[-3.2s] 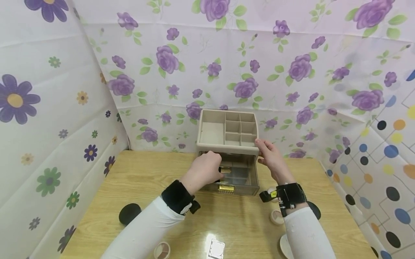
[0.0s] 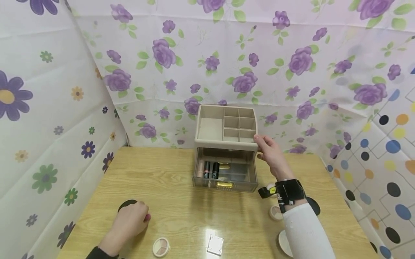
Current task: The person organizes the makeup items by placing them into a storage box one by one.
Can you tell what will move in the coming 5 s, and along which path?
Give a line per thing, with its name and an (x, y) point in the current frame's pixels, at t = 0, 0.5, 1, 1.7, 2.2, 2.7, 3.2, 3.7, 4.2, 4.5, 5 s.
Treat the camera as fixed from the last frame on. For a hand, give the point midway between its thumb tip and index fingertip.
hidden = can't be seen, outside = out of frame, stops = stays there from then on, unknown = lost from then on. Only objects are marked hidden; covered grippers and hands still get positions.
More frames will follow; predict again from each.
pink lipstick tube: (147, 217) (150, 215) (154, 197) (166, 168) (188, 154) (211, 153) (227, 160) hidden hidden hidden (225, 175)
left hand: (145, 215) (151, 214) (157, 194) (170, 164) (192, 151) (215, 151) (229, 159) (227, 172) (224, 171) (224, 169) (226, 167)

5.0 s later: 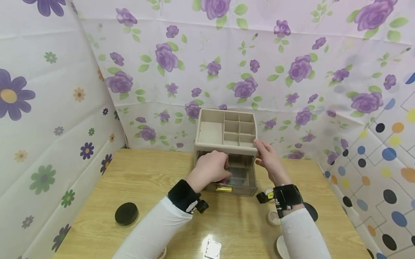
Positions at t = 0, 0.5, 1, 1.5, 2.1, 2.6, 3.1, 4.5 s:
black lipstick tube: (215, 174) (215, 174) (215, 174) (215, 174) (215, 170) (216, 164) (217, 161) hidden
pink lipstick tube: (225, 178) (222, 175) (222, 175) (222, 175) (222, 172) (223, 166) (224, 163) hidden
translucent drawer with gold handle: (230, 178) (230, 178) (230, 178) (226, 176) (227, 173) (226, 168) (227, 166) (226, 160)
left hand: (226, 170) (221, 178) (224, 202) (226, 190) (226, 185) (226, 176) (228, 173) (226, 161)

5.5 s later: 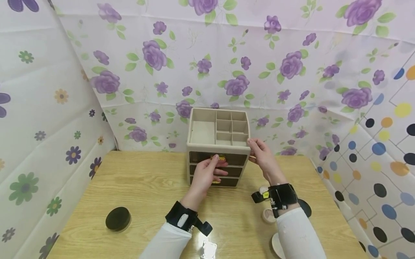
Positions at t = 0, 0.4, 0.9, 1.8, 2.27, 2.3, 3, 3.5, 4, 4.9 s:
translucent drawer with gold handle: (221, 170) (221, 170) (221, 170) (217, 171) (217, 171) (217, 171) (217, 173) (216, 176) (217, 178) (217, 183)
left hand: (218, 158) (216, 159) (209, 175) (216, 170) (215, 170) (215, 170) (216, 173) (216, 179) (216, 182) (217, 193)

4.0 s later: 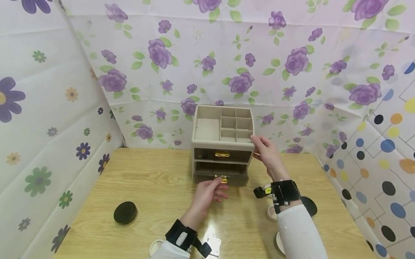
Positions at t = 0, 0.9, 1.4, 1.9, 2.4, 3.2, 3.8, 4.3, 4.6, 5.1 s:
translucent drawer with gold handle: (221, 175) (221, 180) (221, 184) (221, 187) stops
round black-lidded powder jar: (126, 213) (126, 213) (126, 213) (126, 213) (126, 213) (126, 213) (126, 213) (127, 211) (127, 210) (132, 203)
left hand: (221, 178) (221, 189) (222, 194) (222, 198) (221, 200) (192, 204) (134, 192) (137, 206) (136, 202) (138, 194)

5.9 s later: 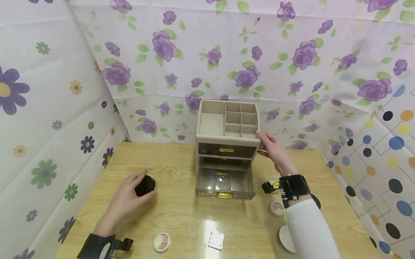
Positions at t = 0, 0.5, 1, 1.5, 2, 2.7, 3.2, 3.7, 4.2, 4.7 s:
round black-lidded powder jar: (145, 186) (157, 181) (184, 172) (212, 174) (228, 176) (240, 180) (242, 185) (242, 184) stops
left hand: (151, 179) (164, 176) (190, 168) (218, 169) (233, 173) (243, 179) (243, 176) (242, 175) (241, 174) (217, 139)

